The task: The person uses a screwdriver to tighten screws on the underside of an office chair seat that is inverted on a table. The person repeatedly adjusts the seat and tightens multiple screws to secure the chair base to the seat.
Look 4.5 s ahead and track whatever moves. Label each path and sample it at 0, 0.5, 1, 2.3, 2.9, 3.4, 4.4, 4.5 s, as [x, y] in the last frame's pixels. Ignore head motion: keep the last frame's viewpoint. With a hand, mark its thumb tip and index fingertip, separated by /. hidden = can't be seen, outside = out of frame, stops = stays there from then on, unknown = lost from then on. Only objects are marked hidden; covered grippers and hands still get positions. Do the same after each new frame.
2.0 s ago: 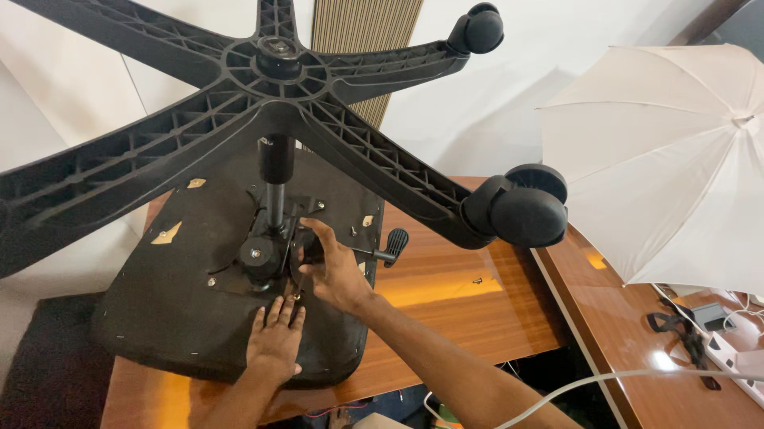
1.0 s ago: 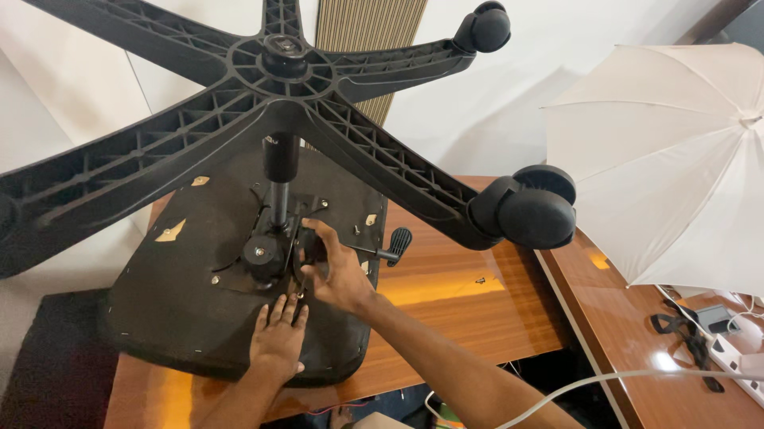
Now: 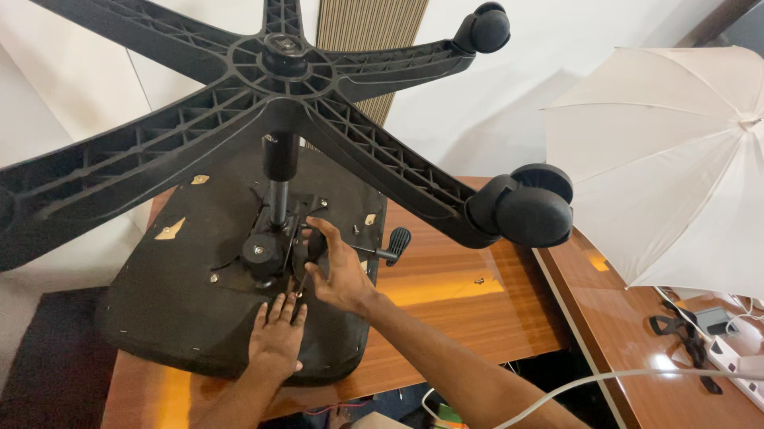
left hand: [297, 369]/[303, 304] [297, 366]/[304, 301] [279, 367]/[304, 304] [274, 362]/[304, 301] stops
right hand: [306, 265]/[313, 216] [290, 267]/[303, 221] [300, 266]/[316, 216] [295, 268]/[313, 222] [292, 272]/[308, 221] [293, 268]/[302, 217] [291, 268]/[303, 218] [285, 269]/[302, 219]

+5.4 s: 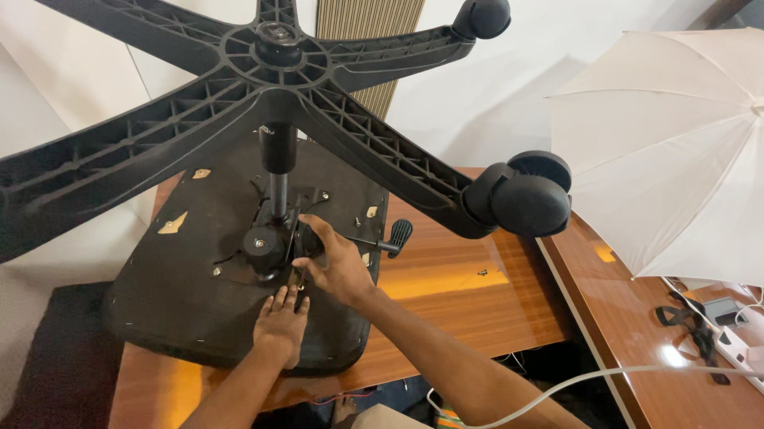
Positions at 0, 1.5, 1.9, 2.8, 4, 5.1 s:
left hand: [279, 351]/[306, 296] [278, 354]/[303, 304] [286, 355]/[303, 305] [287, 335]/[310, 287] [292, 359]/[305, 288] [299, 345]/[300, 311]

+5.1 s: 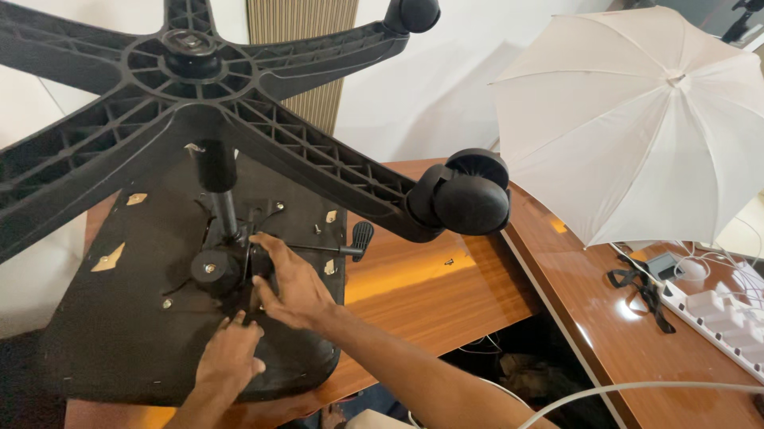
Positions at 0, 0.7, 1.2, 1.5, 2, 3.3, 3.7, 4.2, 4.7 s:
black-handled screwdriver: [259, 262] [278, 254] [283, 256] [282, 255] [275, 253] [274, 259] [272, 257] [262, 247] [267, 247]
left hand: [260, 369]/[259, 332] [244, 291]/[243, 281] [254, 327]/[252, 308] [248, 349]/[258, 313] [254, 343]/[258, 310] [231, 271]/[163, 253] [237, 272]/[208, 249] [264, 259]/[259, 231] [272, 260]/[260, 236]
right hand: [257, 280]/[260, 234] [270, 265]/[276, 222] [277, 264]/[281, 219] [268, 262]/[280, 228] [268, 255]/[277, 226] [268, 260]/[267, 235] [272, 257]/[265, 232] [269, 254]/[256, 228] [266, 249]/[258, 233]

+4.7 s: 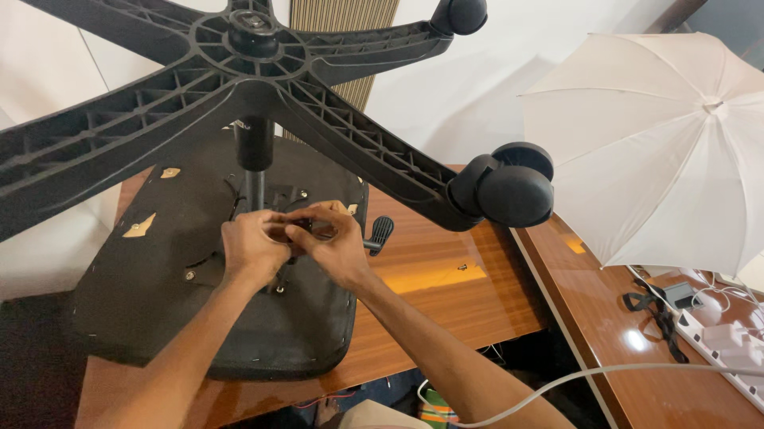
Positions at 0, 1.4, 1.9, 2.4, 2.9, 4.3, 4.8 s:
black-handled screwdriver: [298, 231] [322, 242] [331, 246] [321, 252] [331, 243] [317, 242] [314, 241]
left hand: [302, 244]/[291, 221] [298, 347]/[291, 302] [293, 340]/[282, 293] [294, 338]/[282, 291] [290, 340]/[281, 294] [276, 299]/[274, 286] [288, 291]/[282, 283]
right hand: [298, 232]/[292, 216] [340, 223]/[339, 212] [350, 231]/[348, 217] [338, 239]/[337, 224] [333, 244]/[340, 214] [325, 245]/[324, 213] [314, 243]/[321, 207]

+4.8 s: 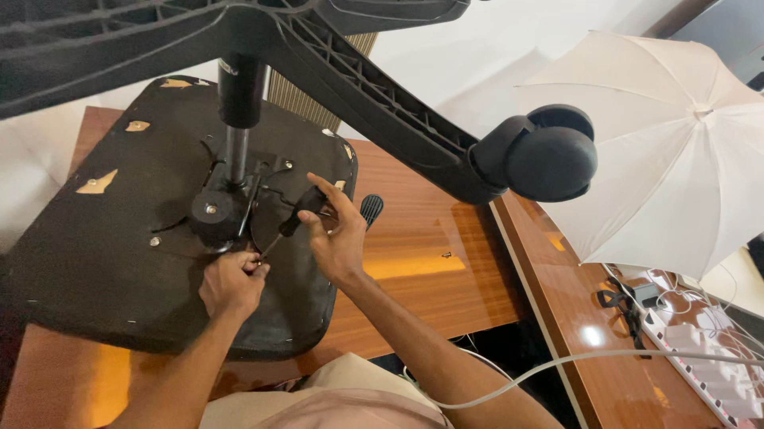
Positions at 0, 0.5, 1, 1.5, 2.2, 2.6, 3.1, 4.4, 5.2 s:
black-handled screwdriver: [301, 212] [295, 215] [282, 220] [279, 222] [276, 225] [279, 223] [282, 222] [279, 220] [271, 228]
left hand: [265, 267]/[258, 258] [264, 263]/[260, 261] [269, 264]/[260, 258] [272, 257]/[259, 253] [269, 252]/[262, 231] [271, 253]/[264, 233] [270, 253]/[262, 232] [273, 250]/[270, 240] [269, 247]/[258, 235]
right hand: [301, 214]/[311, 175] [293, 218]/[298, 176] [294, 215]/[275, 186] [286, 211]/[276, 189] [278, 213]/[279, 194] [284, 214]/[283, 195] [284, 211]/[284, 195] [289, 213]/[278, 190] [267, 212]/[263, 197]

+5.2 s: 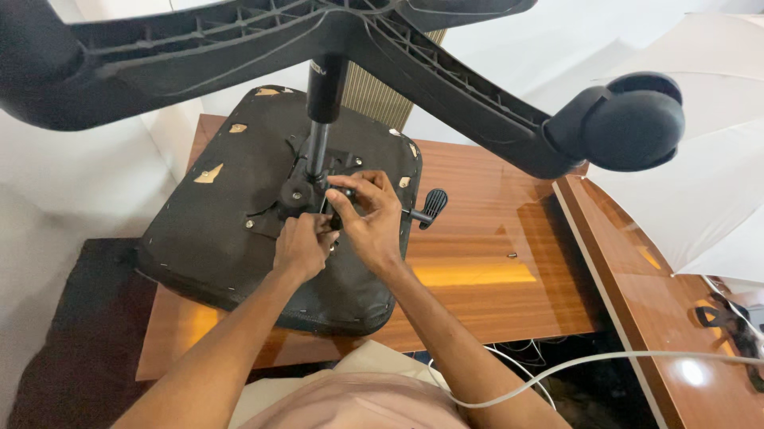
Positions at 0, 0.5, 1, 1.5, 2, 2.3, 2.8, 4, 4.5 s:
black-handled screwdriver: [338, 211] [339, 207] [343, 204] [351, 196] [345, 197] [344, 198] [349, 194] [343, 202] [354, 200]
left hand: [335, 231]/[325, 221] [334, 233]/[328, 221] [330, 239]/[330, 228] [320, 256]/[332, 227] [319, 249]/[331, 226] [317, 248]/[328, 225] [322, 249]/[330, 227] [336, 228]/[327, 206] [319, 292]/[318, 257]
right hand: [336, 192]/[333, 179] [341, 189]/[338, 176] [348, 186]/[343, 172] [363, 185]/[354, 168] [358, 180]/[346, 165] [339, 179]/[339, 166] [361, 175]/[351, 167] [342, 184]/[343, 168] [346, 197]/[354, 169]

